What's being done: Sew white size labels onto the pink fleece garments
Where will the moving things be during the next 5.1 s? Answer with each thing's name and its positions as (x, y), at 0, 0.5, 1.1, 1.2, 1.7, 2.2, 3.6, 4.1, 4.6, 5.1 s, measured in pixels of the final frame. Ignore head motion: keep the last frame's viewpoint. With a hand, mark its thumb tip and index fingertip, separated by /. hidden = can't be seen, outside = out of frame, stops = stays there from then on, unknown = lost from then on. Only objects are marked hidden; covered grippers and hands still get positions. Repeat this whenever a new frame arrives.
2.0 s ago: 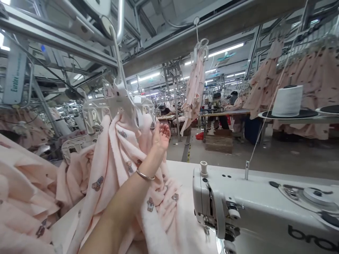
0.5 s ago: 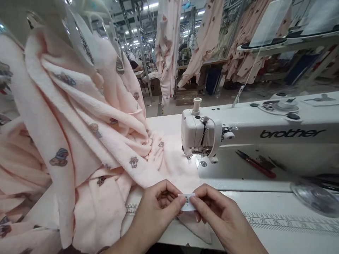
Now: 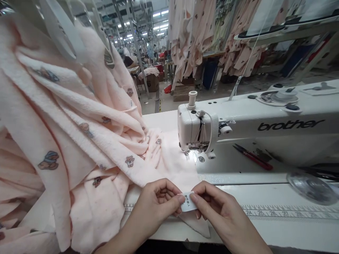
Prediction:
pink fleece garment with bear print: (95, 145) (104, 143) (109, 140) stops
white size label: (188, 202) (181, 164) (183, 157) (182, 156) (186, 168) (189, 170) (189, 171) (189, 171) (189, 160) (186, 160)
left hand: (189, 198)/(181, 200) (180, 161)/(178, 164) (180, 159)/(181, 161) (179, 158)/(179, 159) (185, 165)/(183, 168) (187, 168)/(184, 170) (187, 190)/(192, 176) (187, 189)/(192, 176) (182, 177)/(188, 166) (182, 175)/(188, 165)
right hand: (189, 193)/(193, 206) (200, 202)/(195, 188) (203, 196)/(201, 198) (205, 192)/(195, 190) (203, 197)/(196, 193) (199, 189)/(197, 172) (200, 188)/(196, 173) (203, 176)/(198, 169) (212, 171)/(195, 165) (211, 178)/(192, 163)

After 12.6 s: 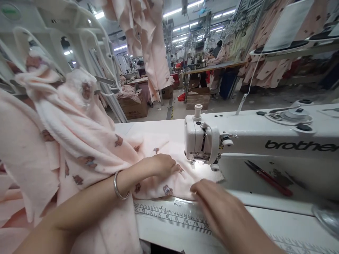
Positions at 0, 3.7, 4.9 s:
white size label: hidden (195, 201) (201, 226)
left hand: (180, 167)/(176, 171) (195, 195)/(187, 197) (203, 215)/(191, 219)
right hand: (196, 198)/(194, 206) (207, 194)/(204, 202) unknown

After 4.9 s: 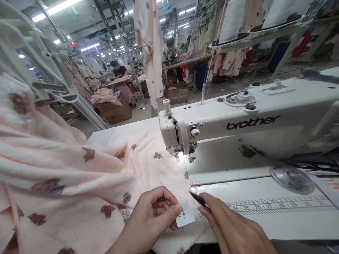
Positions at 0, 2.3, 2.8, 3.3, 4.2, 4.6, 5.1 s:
pink fleece garment with bear print: (87, 183) (87, 183) (87, 183) (88, 185) (94, 178) stops
white size label: (185, 215) (183, 222) (180, 209) hidden hidden (181, 174) (178, 173)
red thread snips: hidden (199, 207) (251, 178) stops
left hand: (184, 205)/(176, 211) (180, 215)/(176, 219) (177, 204)/(170, 206) (163, 175)/(164, 178) (164, 160)/(165, 162) (181, 170)/(179, 172) (176, 169)/(173, 172)

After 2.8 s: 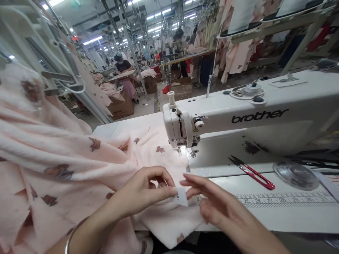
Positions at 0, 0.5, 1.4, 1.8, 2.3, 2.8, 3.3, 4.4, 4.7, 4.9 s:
pink fleece garment with bear print: (93, 169) (93, 174) (99, 167) stops
white size label: (181, 196) hidden hidden (182, 166) (179, 166) stops
left hand: (178, 191)/(171, 194) (165, 166)/(165, 170) (166, 153)/(166, 155) (183, 162)/(180, 164) (177, 162)/(175, 165) (178, 161)/(176, 164) (178, 162)/(176, 165) (175, 185)/(181, 169) stops

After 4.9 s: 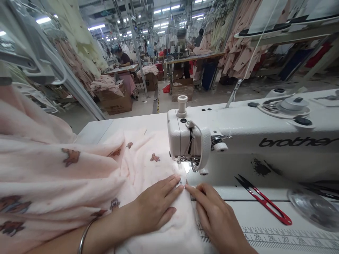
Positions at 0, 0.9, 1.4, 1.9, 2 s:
pink fleece garment with bear print: (79, 185) (81, 181) (85, 179) stops
white size label: (180, 181) (175, 169) (177, 168) (176, 163) (177, 163)
left hand: (173, 209)/(183, 188) (170, 193)/(179, 174) (170, 191)/(178, 174) (171, 180)/(177, 167) (171, 180)/(177, 167)
right hand: (204, 195)/(190, 182) (198, 188)/(181, 173) (199, 189)/(182, 173) (197, 190)/(183, 173) (198, 191)/(183, 174)

